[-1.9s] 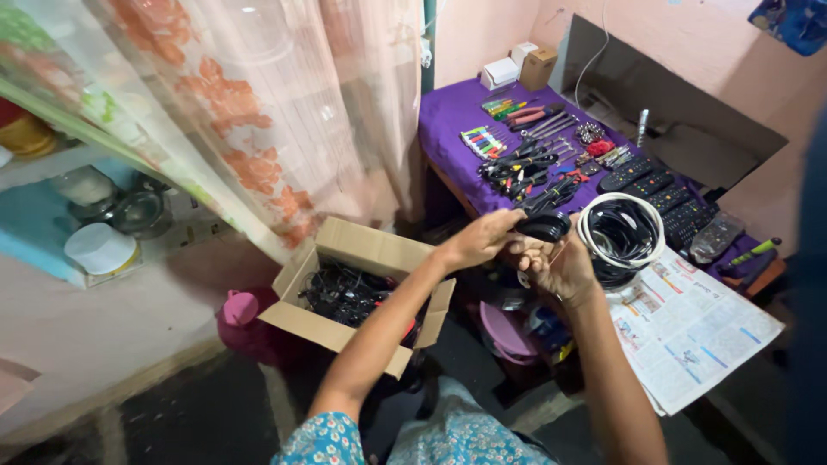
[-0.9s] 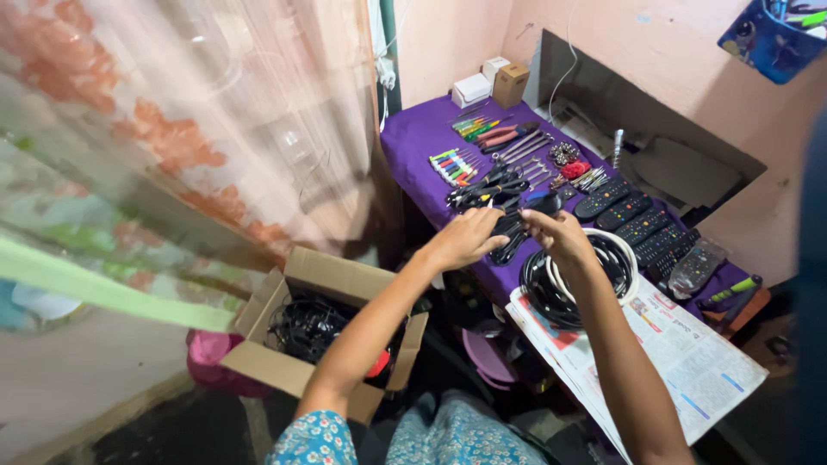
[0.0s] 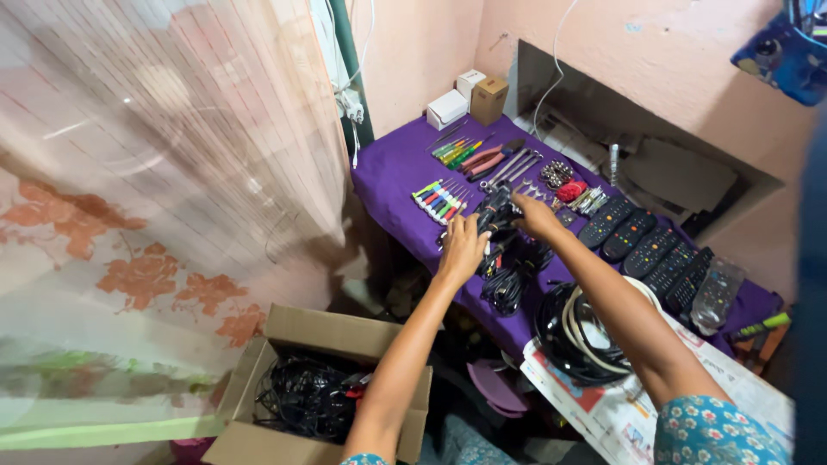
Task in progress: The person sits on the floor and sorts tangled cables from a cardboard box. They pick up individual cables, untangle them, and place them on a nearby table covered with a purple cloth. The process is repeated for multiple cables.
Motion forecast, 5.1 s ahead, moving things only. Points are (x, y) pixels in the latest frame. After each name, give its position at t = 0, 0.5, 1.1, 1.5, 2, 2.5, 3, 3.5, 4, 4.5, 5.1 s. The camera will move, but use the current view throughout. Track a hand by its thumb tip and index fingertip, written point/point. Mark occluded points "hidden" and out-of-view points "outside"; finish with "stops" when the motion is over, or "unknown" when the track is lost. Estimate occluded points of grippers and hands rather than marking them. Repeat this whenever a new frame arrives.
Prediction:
coiled black cable bundle: (498, 214) (496, 220) (498, 224) (492, 225) (495, 223) (495, 232) stops
left hand: (488, 235)/(476, 215) (491, 246)/(485, 218) (494, 249)/(489, 222) (493, 253)/(489, 223) (491, 246)/(477, 212) (483, 269)/(461, 233) (441, 351)/(415, 317) (331, 428)/(300, 399) outside/(195, 446) (254, 459)/(246, 423) (253, 448)/(245, 415)
right hand: (514, 225)/(510, 196) (510, 234)/(510, 214) (522, 241)/(502, 203) (515, 223)/(502, 204) (519, 234)/(513, 194) (514, 266)/(525, 214) (453, 358)/(462, 305) (382, 442)/(368, 389) (290, 464)/(274, 417) (330, 459)/(327, 416) (296, 420)/(295, 395)

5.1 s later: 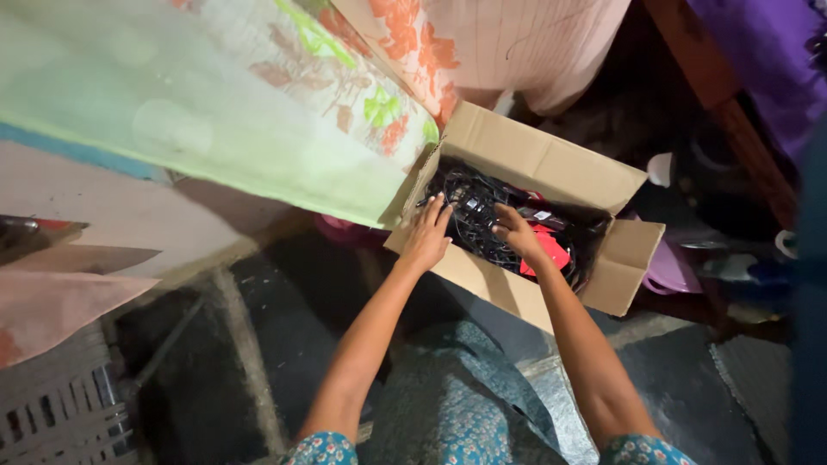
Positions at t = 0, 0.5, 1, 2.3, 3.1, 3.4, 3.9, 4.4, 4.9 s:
thin black cable: hidden (520, 193) (470, 207) (478, 169) (686, 113) (636, 184) (799, 239) outside outside
left hand: (450, 240)/(449, 205) (449, 223)/(447, 198) (445, 225)/(448, 202) (462, 197)/(452, 152) (527, 142)/(539, 89) (588, 102)/(622, 68) (763, 234)/(774, 233) outside outside
right hand: (491, 228)/(492, 203) (541, 187)/(541, 181) (483, 217)/(469, 202) (516, 172)/(510, 164) (791, 162)/(774, 147) (692, 267)/(699, 239) (796, 271)/outside outside outside

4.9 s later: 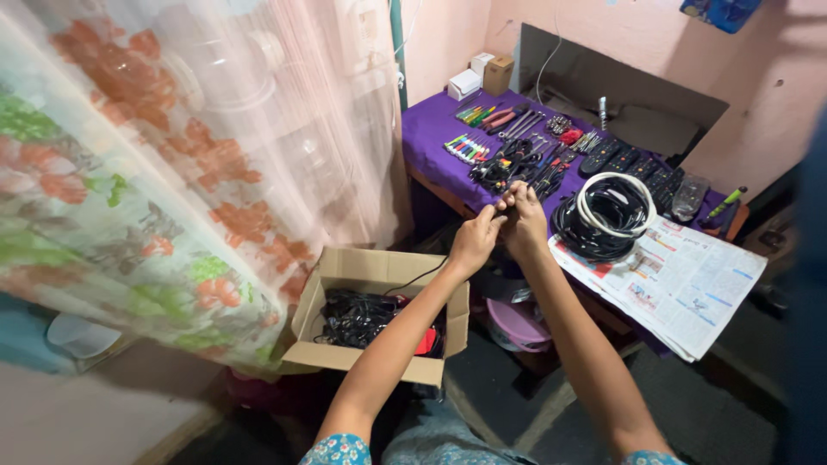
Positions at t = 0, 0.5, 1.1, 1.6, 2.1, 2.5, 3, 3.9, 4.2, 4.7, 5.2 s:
thin black cable: (504, 211) (505, 225) (421, 196) (422, 197) (521, 145) (466, 202) (457, 196) (516, 237) (491, 225) (487, 211) (509, 210)
left hand: (503, 220)/(497, 217) (431, 230)/(432, 231) (413, 175)/(411, 154) (409, 189)/(395, 172) (391, 233)/(394, 240) (408, 181)/(411, 188) (449, 160)/(452, 169) (438, 219)/(440, 223) (460, 194)/(463, 197) (478, 184)/(483, 189) (503, 192)/(508, 202)
right hand: (524, 183)/(516, 191) (530, 169)/(524, 174) (410, 218)/(412, 204) (419, 213)/(415, 226) (509, 135)/(494, 158) (462, 210)/(454, 216) (448, 216)/(440, 213) (522, 207)/(518, 219) (487, 226)/(480, 236) (468, 232)/(483, 231) (493, 224)/(490, 228)

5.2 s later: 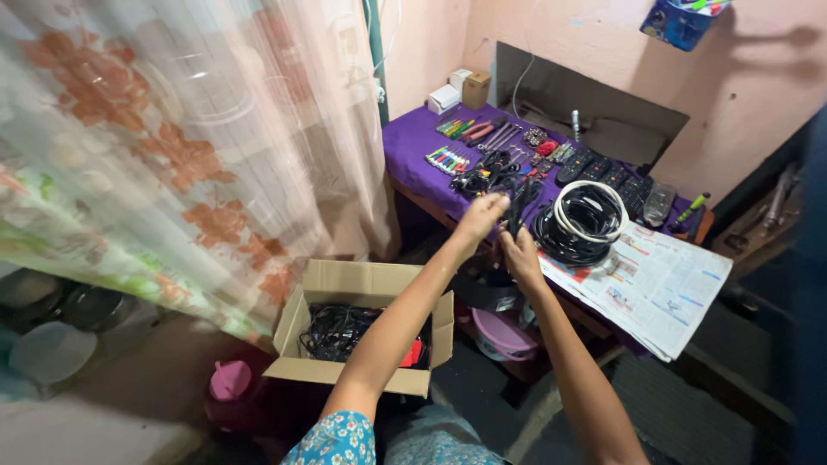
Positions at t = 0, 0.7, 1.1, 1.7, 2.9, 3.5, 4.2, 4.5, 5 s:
thin black cable: (514, 216) (426, 217) (351, 248) (290, 312) (289, 344) (301, 340) stops
tangle of black cables: (339, 332) (339, 332) (339, 332) (339, 332) (322, 320) (335, 324) (328, 321) (344, 335) (351, 330)
left hand: (508, 199)/(513, 209) (434, 222)/(429, 225) (359, 247)/(375, 250) (300, 306)/(308, 303) (297, 344)/(289, 339) (305, 345)/(298, 339) stops
right hand: (500, 230)/(497, 234) (432, 232)/(429, 242) (358, 280)/(361, 260) (366, 339)/(368, 325) (338, 376)/(328, 354) (387, 342)/(385, 334) (337, 368)/(321, 361) (313, 379)/(313, 375) (360, 347)/(364, 343)

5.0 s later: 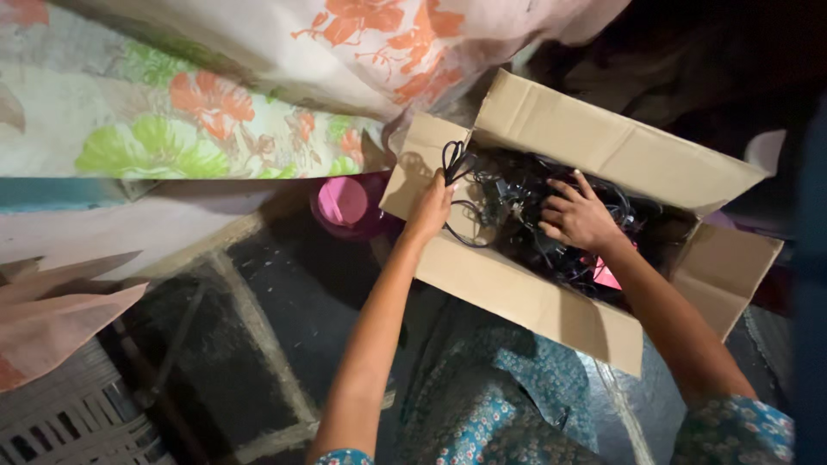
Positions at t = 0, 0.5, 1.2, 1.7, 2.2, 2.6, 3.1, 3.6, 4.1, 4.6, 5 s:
thin black cable: (451, 174) (452, 176) (453, 179) (491, 177) (609, 225) outside outside outside hidden hidden hidden
rubber band: hidden hidden hidden (538, 202) (636, 271) outside outside hidden hidden hidden hidden
tangle of black cables: (558, 222) (551, 206) stops
left hand: (453, 187)/(446, 175) (454, 190)/(449, 178) (453, 195)/(446, 177) (498, 189)/(503, 180) (619, 244)/(613, 242) outside outside outside unknown
right hand: (542, 227)/(547, 218) (497, 235)/(506, 234) (473, 220)/(478, 220) (543, 204)/(539, 206) (689, 298)/(659, 289) outside outside unknown

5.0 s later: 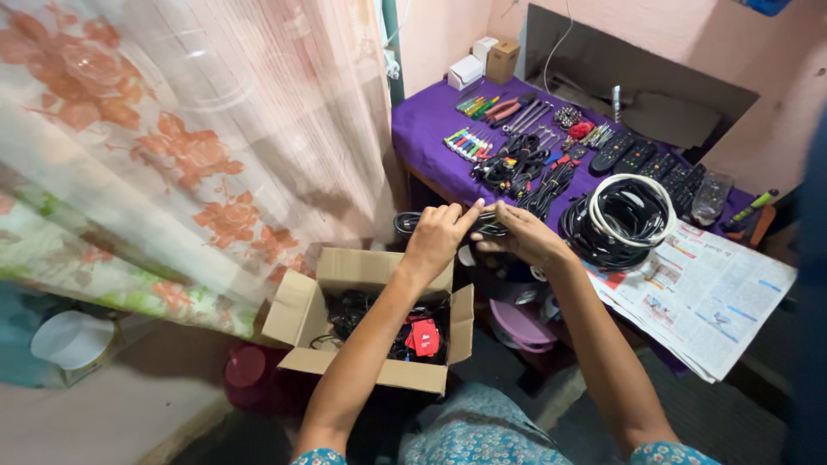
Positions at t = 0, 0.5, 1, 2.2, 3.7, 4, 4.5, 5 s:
thin black cable: (455, 223) (523, 199) (569, 159) (559, 173) (634, 172) (678, 229) (676, 266) (681, 265)
thick bundle of black cables: (545, 192) (545, 192) (545, 192) (558, 187) (619, 180) (662, 237) (661, 272) (665, 273)
rubber band: (492, 222) (526, 196) (573, 154) hidden hidden hidden hidden hidden
left hand: (460, 227)/(481, 197) (504, 218)/(497, 207) (564, 176)/(556, 153) (561, 204)/(549, 165) (653, 184)/(623, 156) (690, 239)/(665, 215) (643, 249)/(636, 246) (650, 241)/(646, 238)
right hand: (500, 206)/(479, 210) (542, 182)/(541, 184) (583, 133)/(579, 137) (573, 188)/(543, 171) (653, 170)/(636, 159) (701, 223)/(684, 214) (704, 260)/(682, 250) (716, 264)/(674, 233)

